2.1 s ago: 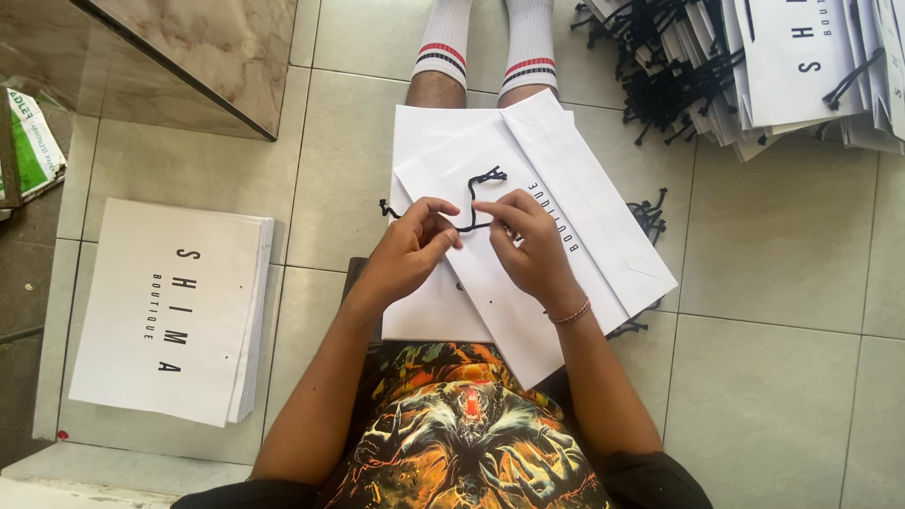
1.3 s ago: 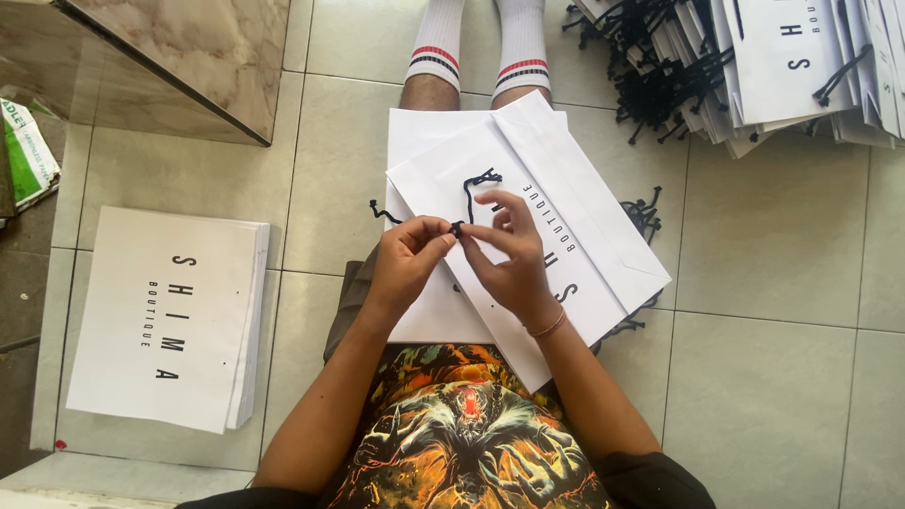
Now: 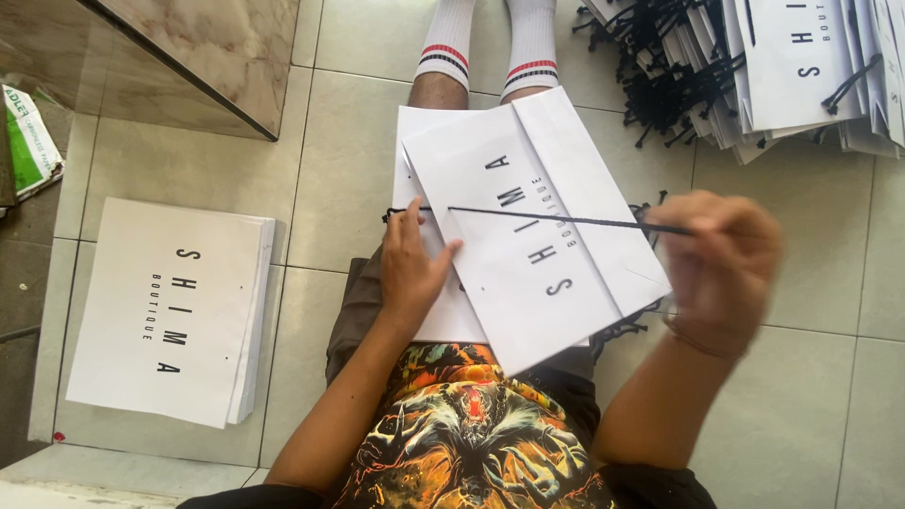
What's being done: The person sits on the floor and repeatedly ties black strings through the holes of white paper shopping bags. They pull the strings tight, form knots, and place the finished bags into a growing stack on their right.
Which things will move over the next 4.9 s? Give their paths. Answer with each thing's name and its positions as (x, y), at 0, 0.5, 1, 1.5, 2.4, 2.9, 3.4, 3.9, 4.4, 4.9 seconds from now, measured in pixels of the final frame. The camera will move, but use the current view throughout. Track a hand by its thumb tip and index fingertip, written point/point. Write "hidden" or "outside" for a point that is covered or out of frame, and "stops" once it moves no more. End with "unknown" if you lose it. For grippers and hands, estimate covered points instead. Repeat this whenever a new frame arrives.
white SHIMA paper bag: (534, 226) (534, 214) (534, 214) (534, 214) (534, 214) (530, 212) (533, 212) (533, 210) (542, 203) (541, 199)
black string: (566, 219) (496, 218) (504, 229) (506, 220) (512, 218) (509, 214) (508, 212) (504, 210) (510, 207) (483, 247)
left hand: (458, 243)/(420, 200) (463, 230)/(495, 236) (493, 266)/(490, 251) (485, 263)/(479, 241) (468, 267)/(453, 257) (460, 266)/(452, 255) (468, 270)/(466, 259) (473, 268)/(466, 271) (463, 272)/(462, 265) (465, 269)/(484, 265)
right hand: (706, 234)/(697, 229) (503, 261)/(506, 245) (515, 257)/(513, 252) (486, 273)/(487, 249) (480, 267)/(480, 268) (479, 260)/(479, 262) (483, 270)/(480, 269) (490, 265)/(488, 259) (496, 268)/(488, 251) (493, 271)/(489, 252)

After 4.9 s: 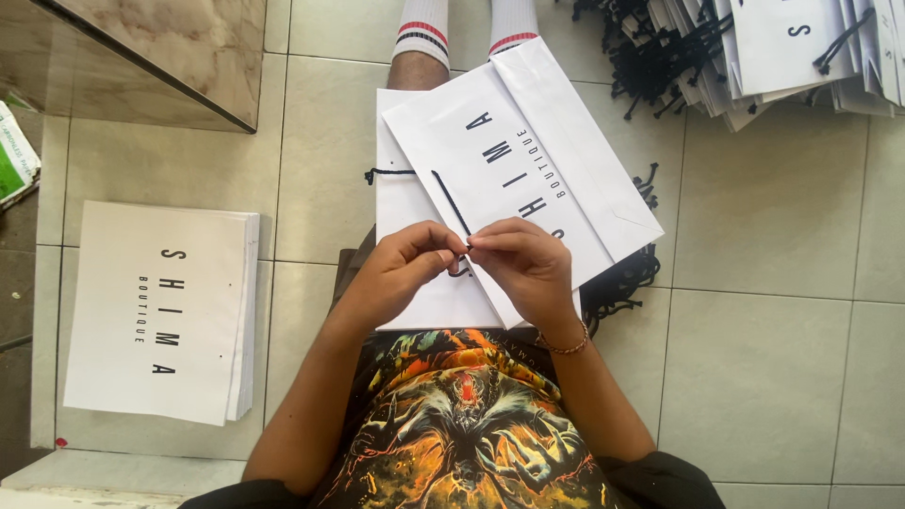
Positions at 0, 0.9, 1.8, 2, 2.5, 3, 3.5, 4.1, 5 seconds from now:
white SHIMA paper bag: (523, 181) (523, 181) (523, 181) (516, 176) (502, 194) (493, 166) (487, 164) (581, 127) hidden
white SHIMA paper bag: (445, 300) (445, 300) (445, 300) (445, 300) (445, 300) (445, 300) (445, 300) (445, 300) (498, 209)
black string: (464, 230) (470, 236) (458, 223) (451, 207) (438, 264) (456, 267) (426, 202) (485, 177) hidden
left hand: (446, 253)/(467, 249) (465, 247)/(471, 248) (454, 234)/(455, 230) (414, 224)/(394, 198) (407, 205)/(397, 210) (453, 231)/(447, 241) (427, 247)/(428, 236) (448, 240)/(453, 249) (405, 223)/(388, 189)
right hand: (476, 255)/(471, 235) (474, 243)/(475, 248) (464, 238)/(461, 223) (471, 252)/(465, 223) (482, 272)/(463, 263) (468, 251)/(471, 249) (466, 297)/(466, 300) (598, 247)/(662, 204) (592, 188)/(595, 174)

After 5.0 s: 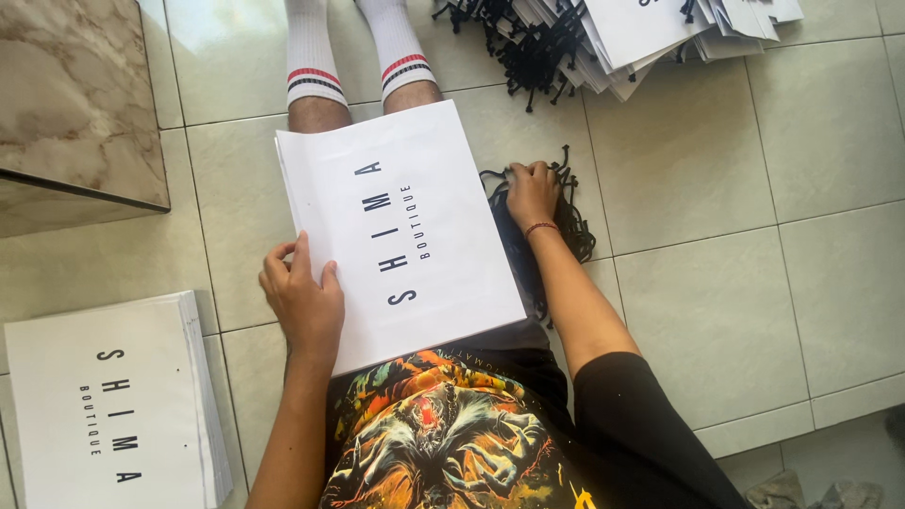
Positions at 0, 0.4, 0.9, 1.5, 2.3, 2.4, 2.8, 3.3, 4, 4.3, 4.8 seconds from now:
white SHIMA paper bag: (403, 233) (371, 205) (419, 225) (434, 239) (437, 233) stops
black string: hidden (572, 137) (469, 197) (462, 219) (464, 217) (462, 217) (461, 216) (464, 217) (458, 216) (454, 213) (320, 241)
left hand: (328, 266)/(301, 238) (324, 272)/(267, 234) (354, 262)/(347, 256) (358, 258)/(360, 246) (352, 263)/(341, 244) (348, 266)/(333, 244) (345, 257)/(336, 240) (362, 248)/(357, 236) (361, 247)/(357, 245) (359, 248)/(356, 251) (278, 249)/(290, 247)
right hand: (512, 183)/(512, 170) (571, 141)/(575, 136) (409, 221)/(396, 217) (387, 265)/(376, 251) (368, 242)/(367, 242) (362, 235)/(363, 234) (358, 237)/(359, 232) (369, 244)/(367, 241) (370, 245)/(364, 238) (369, 245)/(363, 237) (369, 242)/(361, 231)

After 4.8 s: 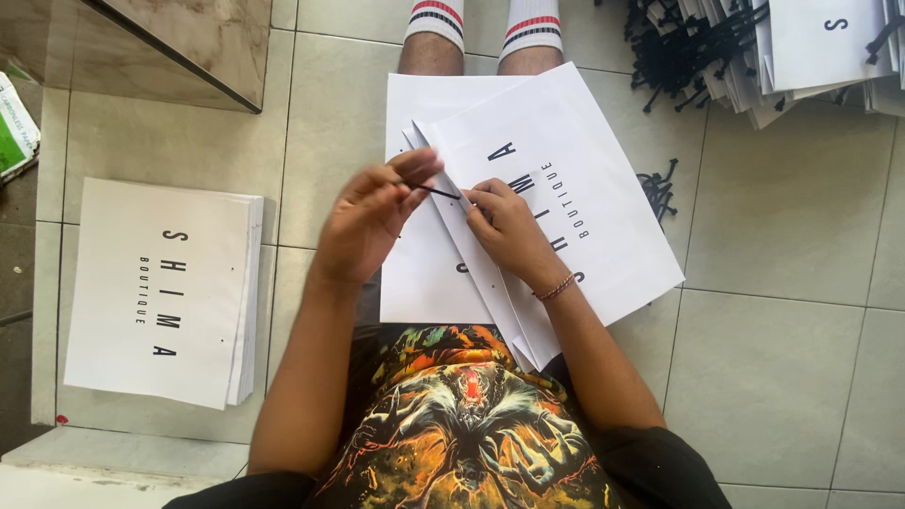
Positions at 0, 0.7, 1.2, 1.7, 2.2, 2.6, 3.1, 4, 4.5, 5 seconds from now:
white SHIMA paper bag: (547, 212) (546, 220) (546, 220) (546, 220) (546, 220) (546, 220) (538, 200) (543, 194) stops
black string: (436, 191) (474, 204) (482, 214) (478, 206) (484, 209) (474, 220) (610, 186) (520, 196) stops
left hand: (393, 187)/(406, 188) (464, 196)/(462, 191) (472, 210)/(473, 217) (477, 215)/(481, 208) (480, 217)/(481, 214) (470, 210)/(466, 199) (448, 197)/(435, 169) (492, 245)/(484, 215) (466, 253)/(457, 243) (472, 246)/(472, 238)
right hand: (466, 205)/(459, 190) (482, 217)/(470, 202) (476, 212)/(484, 217) (486, 207)/(479, 203) (491, 208)/(484, 209) (465, 235)/(467, 201) (760, 207)/(780, 196) (496, 252)/(498, 242) (486, 247)/(487, 247) (478, 264)/(480, 255)

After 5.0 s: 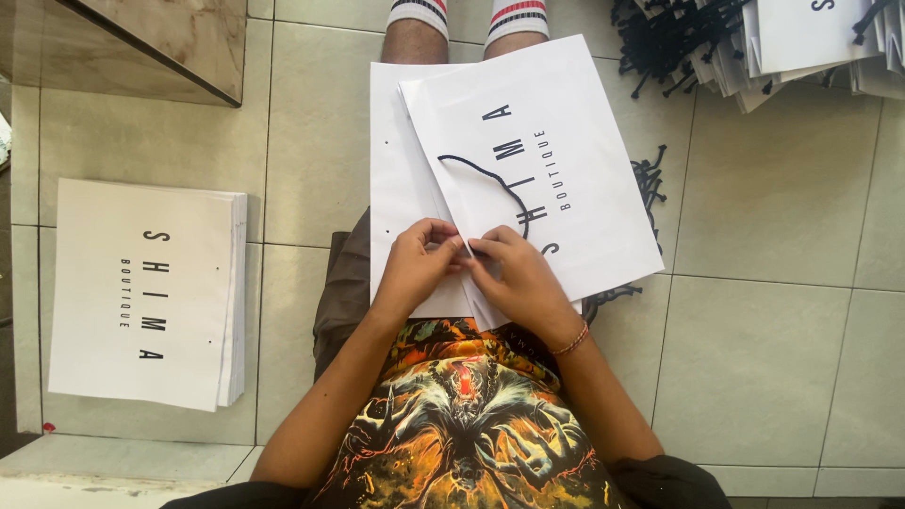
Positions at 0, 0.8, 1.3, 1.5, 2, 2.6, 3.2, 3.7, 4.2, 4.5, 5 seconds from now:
white SHIMA paper bag: (529, 180) (532, 179) (531, 180) (531, 180) (531, 180) (531, 180) (531, 180) (519, 178) (541, 210) (485, 186) (487, 195)
black string: (505, 185) (503, 184) (459, 213) (464, 223) (471, 230) (475, 229) (473, 243) (446, 195) (400, 145) (374, 117) (370, 136)
left hand: (460, 239)/(460, 231) (464, 252)/(464, 244) (444, 236)/(469, 239) (453, 249)/(475, 248) (469, 232)/(472, 226) (474, 245)/(478, 235) (485, 260)/(487, 251) (448, 228)/(431, 213) (367, 160)/(395, 187) (401, 207)/(390, 192) (411, 239)/(397, 215)
right hand: (467, 258)/(468, 249) (479, 252)/(477, 232) (471, 265)/(470, 217) (478, 262)/(482, 229) (483, 250)/(469, 238) (484, 232)/(480, 230) (500, 243)/(492, 246) (614, 137)/(643, 134) (650, 147)/(656, 129) (588, 196)/(601, 160) (630, 211)/(630, 188)

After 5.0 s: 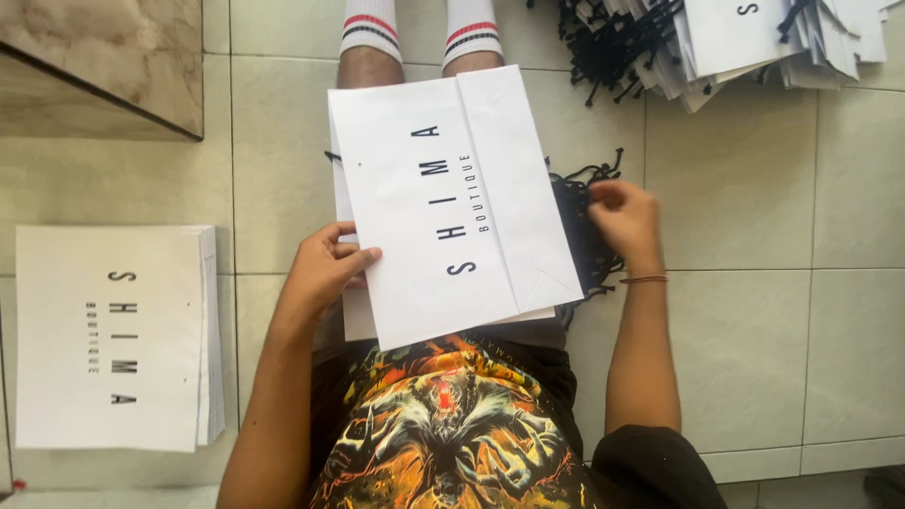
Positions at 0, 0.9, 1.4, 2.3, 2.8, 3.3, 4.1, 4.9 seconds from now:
white SHIMA paper bag: (452, 205) (483, 202) stops
black string: (332, 156) (344, 180) (344, 180) (344, 180) (336, 181) (329, 181) (331, 186) (329, 191)
black string: (591, 195) (475, 213) (445, 247) (519, 231) (512, 235) (523, 232) (531, 230) (433, 207)
left hand: (381, 253)/(366, 230) (410, 233)/(391, 216) (402, 227)/(401, 213) (398, 233)/(375, 218) (376, 202)/(357, 181) (373, 186)/(364, 179) (393, 195)/(396, 194) (362, 195)/(383, 189)
right hand: (594, 210)/(592, 188) (469, 151)/(490, 136) (421, 219)/(414, 213) (403, 227)/(394, 228) (394, 185)/(398, 185) (391, 185)/(395, 182) (405, 204)/(399, 191) (395, 220)/(389, 172)

